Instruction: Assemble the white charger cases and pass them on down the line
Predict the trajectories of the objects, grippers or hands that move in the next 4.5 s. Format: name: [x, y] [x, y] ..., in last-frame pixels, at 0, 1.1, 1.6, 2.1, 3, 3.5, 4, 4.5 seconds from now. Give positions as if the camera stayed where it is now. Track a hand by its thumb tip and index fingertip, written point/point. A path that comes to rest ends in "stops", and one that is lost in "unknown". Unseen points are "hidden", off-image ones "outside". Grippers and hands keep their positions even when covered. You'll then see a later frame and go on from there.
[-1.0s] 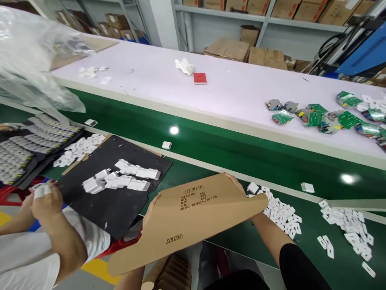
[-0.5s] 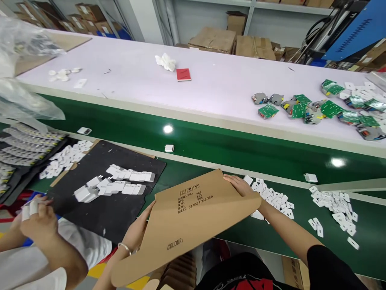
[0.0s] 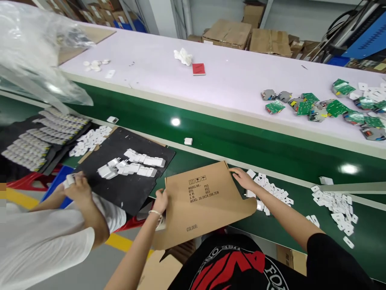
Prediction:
brown cardboard box: [202, 205] [203, 199] [202, 200] [203, 198] [203, 197] [204, 199] [207, 201] [202, 186]
left hand: [170, 192]/[168, 187] [170, 210]/[165, 210] [172, 202]/[167, 203] [165, 200]/[162, 201] [178, 211]/[172, 210] unknown
right hand: [232, 177]/[227, 172] [227, 180]/[230, 178] [229, 183]/[232, 182] [229, 183]/[232, 181] [228, 187]/[232, 183] [231, 194]/[236, 198] [234, 172]/[242, 184] [225, 150]/[230, 161]

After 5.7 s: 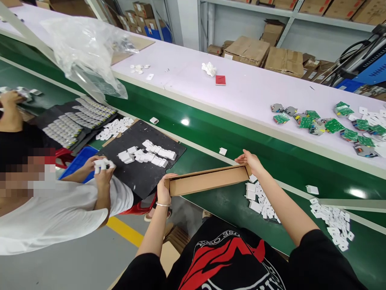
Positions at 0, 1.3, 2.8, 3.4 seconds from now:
left hand: [164, 177]/[176, 177] [171, 183]/[175, 175] [165, 178]/[173, 177] [173, 171]/[174, 180]
right hand: [242, 148]/[238, 157] [239, 160]/[237, 164] [254, 163]/[241, 167] [237, 158]/[237, 163]

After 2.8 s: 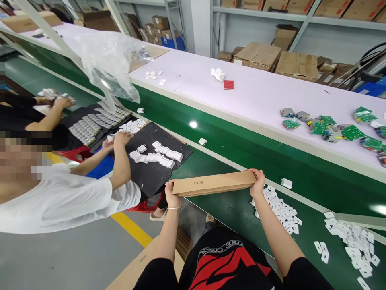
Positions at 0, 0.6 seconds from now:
left hand: [171, 179]/[178, 179] [178, 173]/[179, 182]
right hand: [261, 169]/[247, 172] [243, 163]/[243, 168]

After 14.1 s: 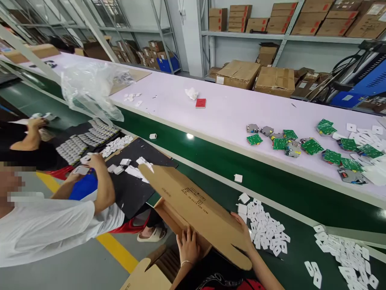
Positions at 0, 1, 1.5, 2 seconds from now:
brown cardboard box: [194, 216] [199, 193] [194, 199] [198, 193]
left hand: [195, 244]/[195, 230] [203, 235]/[201, 222] [204, 234]/[205, 225] [238, 236]/[242, 232]
right hand: [231, 222]/[229, 215] [241, 176]/[243, 176] [308, 276]/[312, 276] outside

